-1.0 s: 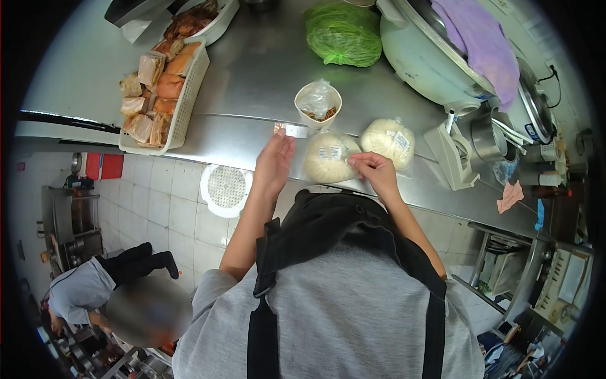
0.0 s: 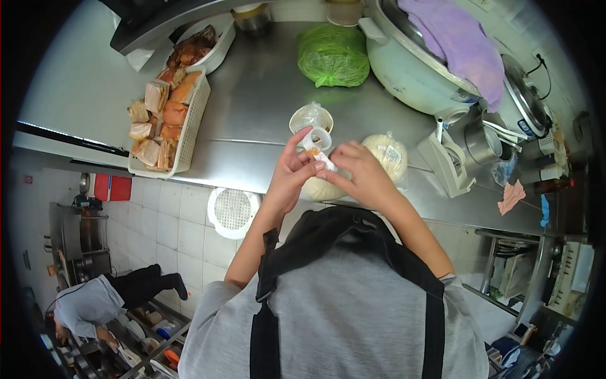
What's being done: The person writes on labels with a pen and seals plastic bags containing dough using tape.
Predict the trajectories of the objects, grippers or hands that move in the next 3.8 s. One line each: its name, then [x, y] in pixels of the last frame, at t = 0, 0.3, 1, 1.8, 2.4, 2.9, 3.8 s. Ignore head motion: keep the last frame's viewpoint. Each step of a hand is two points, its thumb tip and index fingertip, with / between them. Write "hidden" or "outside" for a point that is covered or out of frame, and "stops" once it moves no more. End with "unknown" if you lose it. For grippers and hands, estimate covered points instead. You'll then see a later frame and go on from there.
roll of white labels: [318, 141] [337, 143] [327, 118] hidden hidden hidden hidden
white cup with clear plastic bag: [311, 120] [311, 120] [311, 120] [328, 125] outside outside hidden
gray tape bag sealer: [445, 163] [445, 163] [445, 163] [445, 163] [447, 158] [449, 171] [538, 193]
torn strip of label backing paper: [326, 162] [341, 164] [400, 145] [442, 175] [467, 192] [457, 210] hidden
left hand: [321, 164]/[313, 130] [337, 157]/[327, 132] [328, 127]/[330, 128] [334, 136]/[327, 124] outside unknown
right hand: [324, 180]/[332, 166] [343, 175]/[343, 172] [402, 142]/[393, 151] [450, 173]/[446, 175] [445, 187]/[460, 186] [435, 194]/[449, 203] [532, 205]/[535, 213]

